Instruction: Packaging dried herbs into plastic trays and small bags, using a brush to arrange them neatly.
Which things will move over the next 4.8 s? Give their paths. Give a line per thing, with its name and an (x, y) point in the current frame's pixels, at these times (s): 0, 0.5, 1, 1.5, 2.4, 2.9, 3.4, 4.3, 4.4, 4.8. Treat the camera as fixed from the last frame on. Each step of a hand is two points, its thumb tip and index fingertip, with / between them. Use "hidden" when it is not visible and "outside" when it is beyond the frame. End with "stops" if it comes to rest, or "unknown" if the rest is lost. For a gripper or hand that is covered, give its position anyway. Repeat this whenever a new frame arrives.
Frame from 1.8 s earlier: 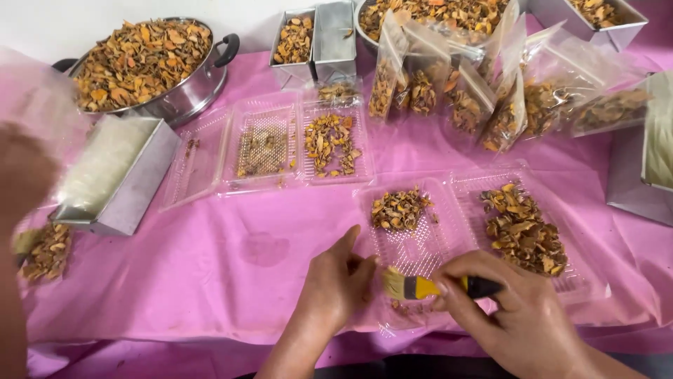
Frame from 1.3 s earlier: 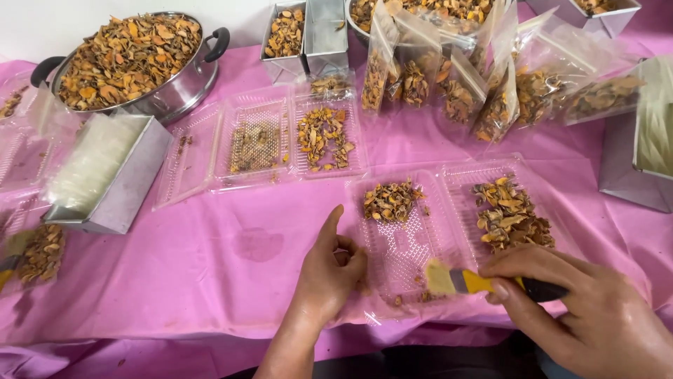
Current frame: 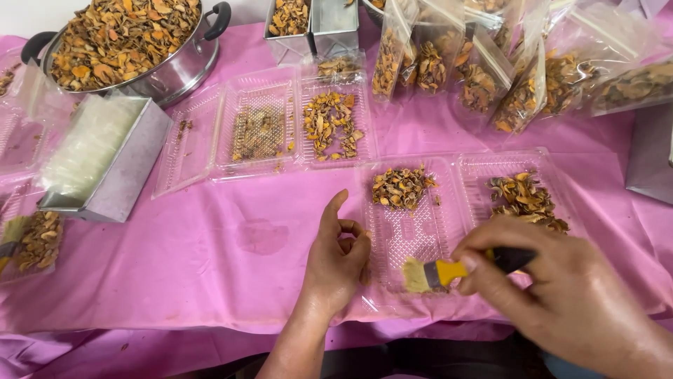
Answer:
yellow-handled paintbrush: (463, 268) (458, 261) (506, 241) (493, 246) (492, 242) (535, 257) (588, 256) (590, 258) (590, 261) (584, 263)
left hand: (362, 239)/(342, 193) (362, 236)/(343, 192) (396, 279)/(426, 258) (445, 302)/(448, 299) (445, 297)/(437, 300) (428, 213)/(434, 207) (391, 179)/(418, 175) (424, 285)/(420, 289) (421, 282)/(423, 285) (428, 252)/(440, 234)
right hand: (459, 264)/(454, 261) (480, 253)/(465, 245) (528, 274)/(533, 252) (513, 269)/(513, 255) (516, 263)/(520, 251) (597, 284)/(585, 262) (646, 274)/(629, 260) (644, 269)/(628, 264) (637, 263)/(608, 256) (642, 281)/(626, 265)

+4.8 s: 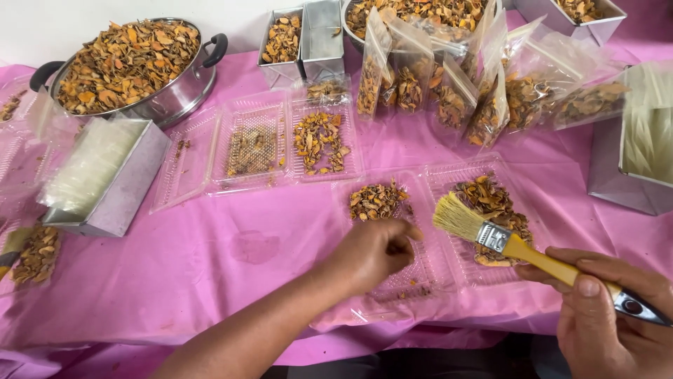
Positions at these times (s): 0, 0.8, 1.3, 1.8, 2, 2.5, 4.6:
yellow-handled paintbrush: (544, 261) (552, 265) (530, 265) (521, 262) (473, 241) (457, 257) (459, 224)
left hand: (410, 259)/(422, 242) (416, 269)/(431, 248) (402, 181)/(406, 168) (331, 216)/(347, 190) (367, 309)/(345, 267) (392, 333)/(394, 315) (399, 312)/(385, 292)
right hand: (590, 274)/(580, 262) (601, 273)/(578, 262) (565, 281)/(558, 270) (539, 286)/(538, 275) (487, 272)/(474, 252) (469, 269)/(463, 257) (474, 240)/(462, 225)

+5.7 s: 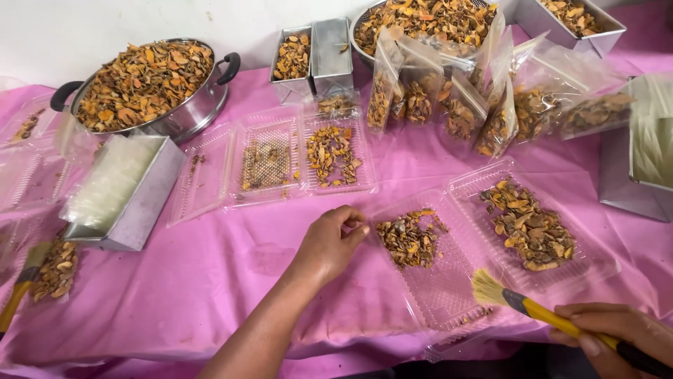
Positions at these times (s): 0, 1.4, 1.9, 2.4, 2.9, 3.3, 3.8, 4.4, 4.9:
yellow-handled paintbrush: (563, 323) (455, 201) (435, 202) (435, 188) (414, 192) (411, 197) (419, 185) (445, 183) (430, 183)
clear plastic clamshell tray with dried herbs: (475, 251) (471, 232) (475, 234) (469, 232) stops
small pile of dried herb pieces: (408, 239) (408, 225) (410, 231) (414, 236) stops
left hand: (367, 228)/(367, 223) (373, 212)/(376, 206) stops
right hand: (582, 334)/(567, 318) (466, 211)/(455, 201) (447, 203)/(439, 166) (447, 189)/(442, 151) (430, 197)/(417, 159) (421, 206)/(398, 156) (424, 191)/(411, 138) (458, 174)/(448, 134) (438, 187)/(435, 153)

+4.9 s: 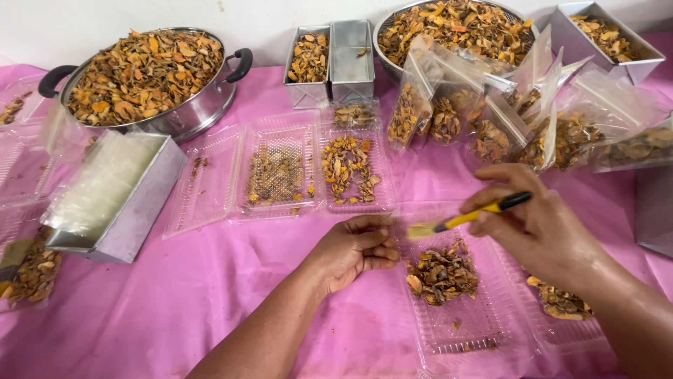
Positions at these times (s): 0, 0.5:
yellow-handled paintbrush: (467, 217) (486, 237)
right hand: (476, 223)/(474, 183) (493, 244)/(488, 208)

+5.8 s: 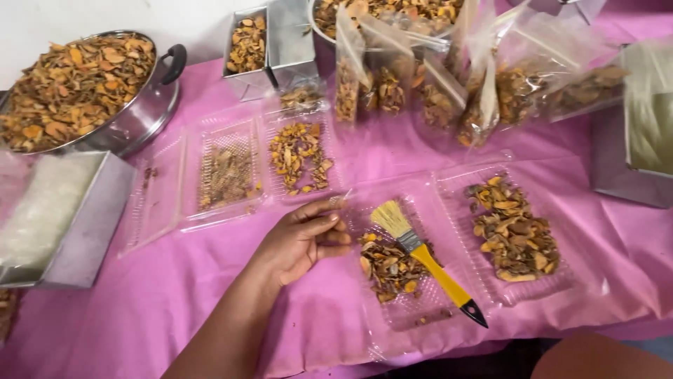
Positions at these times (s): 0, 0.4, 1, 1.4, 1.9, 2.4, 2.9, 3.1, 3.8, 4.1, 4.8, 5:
small clear zip bag: hidden hidden hidden outside outside (611, 139) (355, 238) (347, 231) (379, 222) (373, 181) (369, 198) (363, 180)
left hand: (337, 217)/(345, 204) (333, 216)/(340, 205) (327, 222)/(339, 207) (324, 215)/(319, 225) (354, 222)/(373, 202) (450, 275)/(399, 176) (338, 354)/(349, 168) (348, 337)/(326, 156) (370, 256)/(342, 176) (417, 277)/(358, 191) (362, 252)/(364, 265) (340, 240)/(347, 257)

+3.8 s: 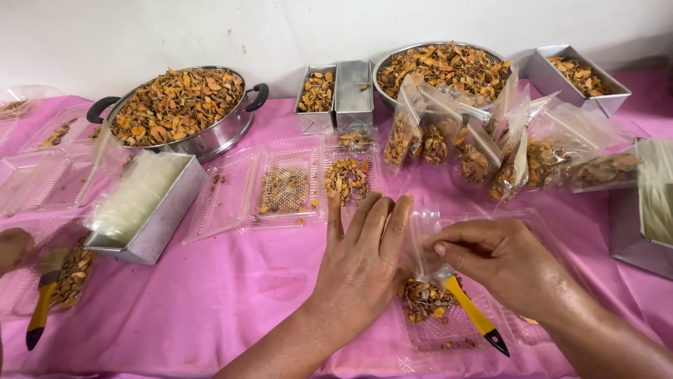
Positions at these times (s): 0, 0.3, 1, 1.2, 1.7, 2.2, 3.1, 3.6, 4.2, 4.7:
small clear zip bag: (423, 242) (425, 206) (417, 221) (416, 204) (413, 209) (419, 209) (432, 248) (372, 224) (390, 208) (391, 206)
left hand: (407, 274)/(404, 196) (456, 288)/(419, 207) (406, 264)/(409, 272) (390, 250)/(398, 262) (407, 252)/(402, 264) (438, 263)/(428, 245) (422, 296)/(418, 203) (367, 255)/(356, 195) (389, 241)/(375, 175) (383, 234)/(379, 177)
right hand: (436, 251)/(420, 244) (445, 242)/(443, 240) (442, 250)/(449, 269) (450, 243)/(455, 261) (433, 241)/(422, 193) (442, 237)/(421, 186) (408, 256)/(389, 250) (485, 347)/(473, 297) (489, 335)/(481, 302) (499, 333)/(492, 311)

